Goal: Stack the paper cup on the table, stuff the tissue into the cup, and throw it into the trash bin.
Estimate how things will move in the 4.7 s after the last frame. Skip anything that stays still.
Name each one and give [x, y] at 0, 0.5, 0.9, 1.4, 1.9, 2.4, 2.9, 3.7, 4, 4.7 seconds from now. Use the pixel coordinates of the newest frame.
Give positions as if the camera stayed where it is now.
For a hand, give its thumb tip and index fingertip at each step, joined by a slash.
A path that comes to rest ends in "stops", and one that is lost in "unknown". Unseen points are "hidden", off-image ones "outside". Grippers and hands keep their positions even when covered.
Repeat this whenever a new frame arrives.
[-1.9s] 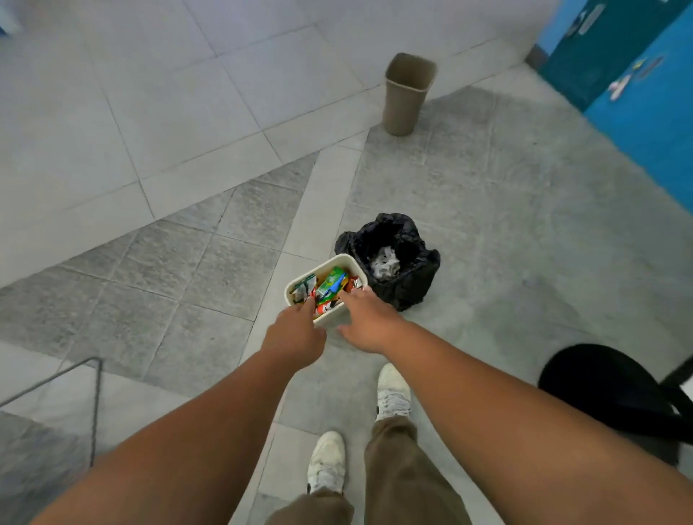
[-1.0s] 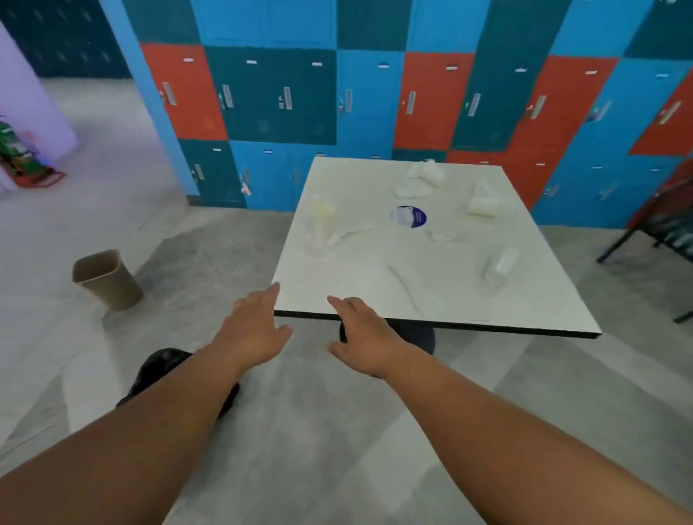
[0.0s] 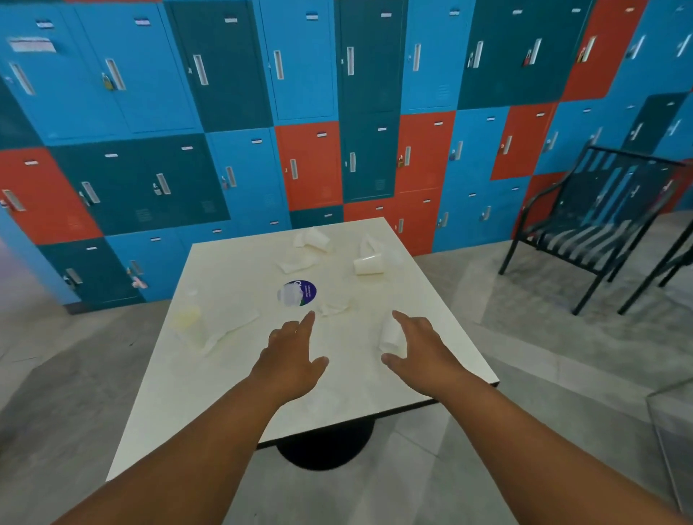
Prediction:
white paper cup: [392, 333] [392, 333] [392, 333] [351, 316] [306, 311] [289, 310] [287, 308] [311, 301] [329, 296] [403, 282]
white paper cup: [191, 326] [191, 326] [191, 326] [191, 326] [191, 326] [180, 319] [266, 277] [305, 293] [328, 290] [400, 280]
left hand: [327, 353]/[308, 308] [317, 336]/[307, 302] [304, 346]/[291, 316] [278, 325]/[266, 304] [195, 319]/[183, 307] [177, 315]/[180, 320] [247, 275]/[249, 275] [290, 290]/[298, 291] [308, 282]/[308, 270] [373, 267]/[374, 242]
right hand: [382, 353]/[396, 310] [365, 334]/[394, 313] [366, 325]/[418, 309] [345, 332]/[351, 305] [300, 329]/[303, 295] [282, 329]/[283, 293] [281, 321]/[282, 289] [299, 314]/[304, 282] [320, 310]/[328, 277] [402, 293]/[404, 265]

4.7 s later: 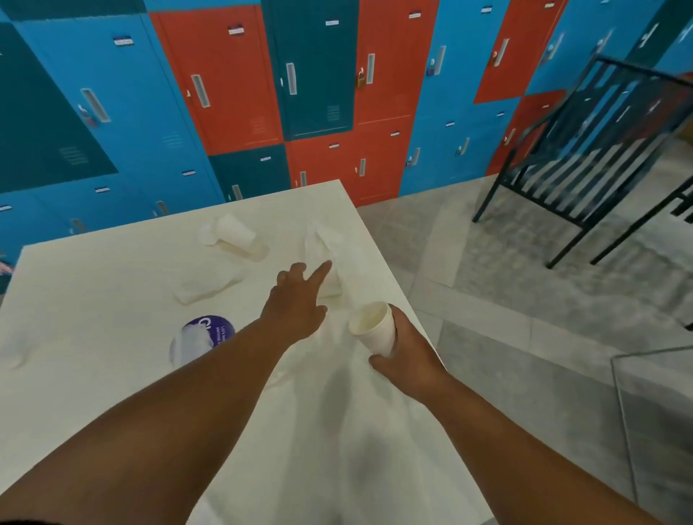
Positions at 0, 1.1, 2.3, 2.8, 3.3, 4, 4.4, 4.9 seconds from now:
white paper cup: [375, 330] [328, 300] [327, 264] [326, 260] [313, 268] [275, 299] [261, 316] [256, 391]
white paper cup: [328, 284] [306, 270] [322, 249] [321, 248] [306, 252] hidden hidden hidden
white paper cup: [238, 234] [238, 234] [238, 234] [242, 225] [260, 217] [267, 273] [257, 288] hidden
left hand: [326, 304]/[325, 259] [302, 254]/[283, 254] [250, 220]/[218, 228] [264, 226]/[222, 224] [271, 216]/[238, 200] [251, 233]/[230, 214] [225, 274]/[238, 263] [186, 498]/[178, 443]
right hand: [374, 360]/[376, 309] [326, 326]/[324, 284] [316, 280]/[322, 246] [318, 276]/[325, 247] [302, 283]/[310, 251] [261, 318]/[273, 276] [247, 342]/[257, 296] [248, 425]/[253, 368]

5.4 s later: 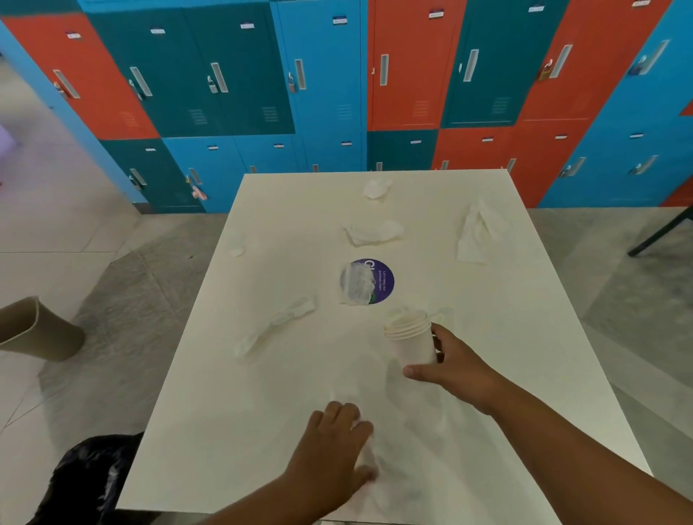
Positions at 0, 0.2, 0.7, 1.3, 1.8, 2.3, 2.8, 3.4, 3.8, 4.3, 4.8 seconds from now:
white paper cup: [413, 344] [410, 346] [401, 343] [417, 333] [449, 318] [420, 312] [381, 311] [369, 303] [387, 302] [411, 296] [491, 316]
long white tissue: [375, 465] [366, 439] [344, 323] [416, 304] [432, 287] [404, 282] [362, 283] hidden hidden hidden hidden
twisted white tissue: [275, 324] [275, 324] [275, 324] [275, 324] [275, 324] [275, 324] [303, 309] [356, 268] [385, 278] hidden hidden
left hand: [376, 476]/[369, 433] [348, 424]/[356, 420] [332, 328]/[332, 330] [412, 297]/[411, 279] [390, 263]/[402, 257] [276, 325]/[259, 307] [273, 317]/[276, 317] [330, 242]/[343, 241] [383, 258]/[394, 266] [405, 263]/[406, 280] [417, 280]/[423, 272]
right hand: [403, 372]/[412, 327] [402, 375]/[411, 329] [392, 371]/[402, 323] [409, 360]/[418, 310] [447, 346]/[446, 298] [421, 339]/[416, 292] [375, 338]/[380, 294] [362, 329]/[368, 287] [380, 326]/[386, 282] [402, 320]/[406, 277] [480, 339]/[488, 300]

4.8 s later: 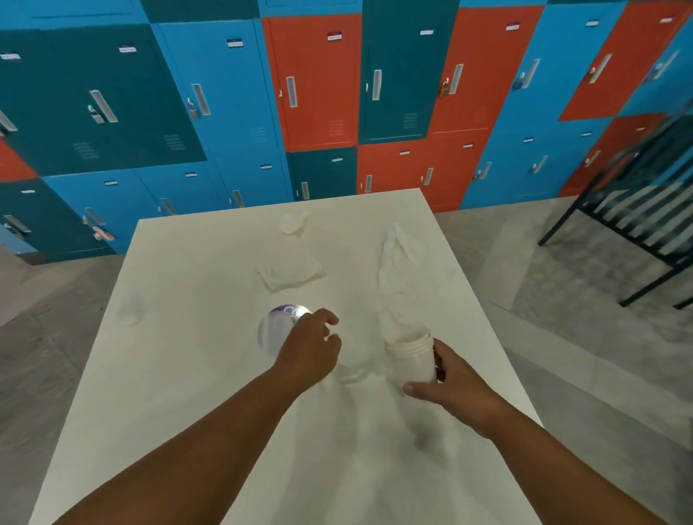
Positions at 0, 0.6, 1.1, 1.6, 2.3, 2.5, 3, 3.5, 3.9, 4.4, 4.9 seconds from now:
white paper cup: [413, 362] [406, 360] [351, 352] [319, 350] [280, 345] [274, 340] [271, 338] [266, 339] [298, 347] [344, 347] [374, 334]
small crumpled white tissue: [357, 375] [333, 311] [341, 312] [299, 305] [266, 309] hidden hidden hidden hidden hidden hidden
tiny white tissue scrap: [130, 312] [130, 312] [130, 312] [130, 312] [130, 312] [130, 312] [152, 317] [178, 322] [288, 304] hidden hidden
left hand: [334, 333]/[341, 322] [335, 334]/[334, 330] [328, 317]/[338, 322] [289, 330]/[307, 336] [242, 301]/[262, 291] [245, 322]/[263, 323] [140, 323]/[145, 291] [176, 321]/[178, 325] [275, 304]/[284, 305] [279, 274]/[300, 276] [263, 283]/[272, 278]
right hand: [404, 392]/[409, 343] [400, 393]/[404, 343] [339, 385]/[342, 332] [308, 382]/[309, 329] [270, 379]/[271, 327] [260, 375]/[264, 322] [266, 370]/[269, 320] [256, 370]/[267, 320] [287, 381]/[294, 333] [337, 378]/[340, 329] [365, 364]/[372, 318]

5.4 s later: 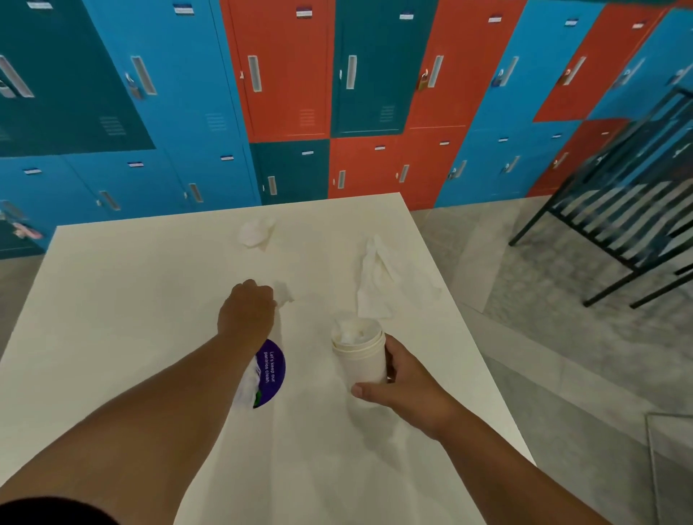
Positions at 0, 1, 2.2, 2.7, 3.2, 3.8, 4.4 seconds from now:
white paper cup: [362, 356] [416, 355] [439, 346] [383, 371] [315, 390] [313, 358] [355, 313]
large white tissue: [382, 277] [382, 277] [406, 282] [396, 328] [325, 331] [314, 319] [351, 287]
left hand: [268, 298]/[264, 300] [408, 335]/[395, 352] [392, 278]/[395, 279] [371, 345]/[375, 343] [289, 332]/[305, 321] [283, 305]/[300, 315] [264, 262]/[262, 241]
right hand: [353, 392]/[361, 338] [399, 386]/[408, 332] [430, 377]/[437, 328] [372, 403]/[377, 346] [301, 431]/[311, 358] [299, 394]/[308, 330] [345, 343]/[351, 298]

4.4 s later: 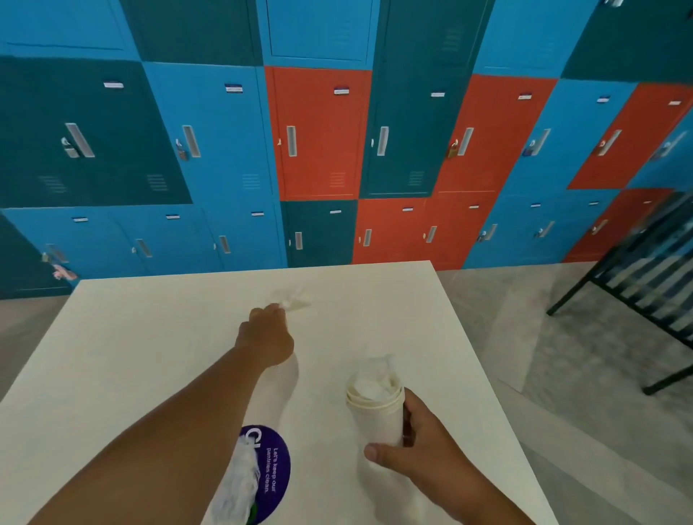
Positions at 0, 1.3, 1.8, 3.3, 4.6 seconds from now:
white paper cup: [378, 415] outside outside hidden outside
white tissue wad: [287, 299] outside outside hidden hidden
left hand: [280, 334]/[280, 311] outside unknown
right hand: [365, 457]/[373, 393] outside unknown

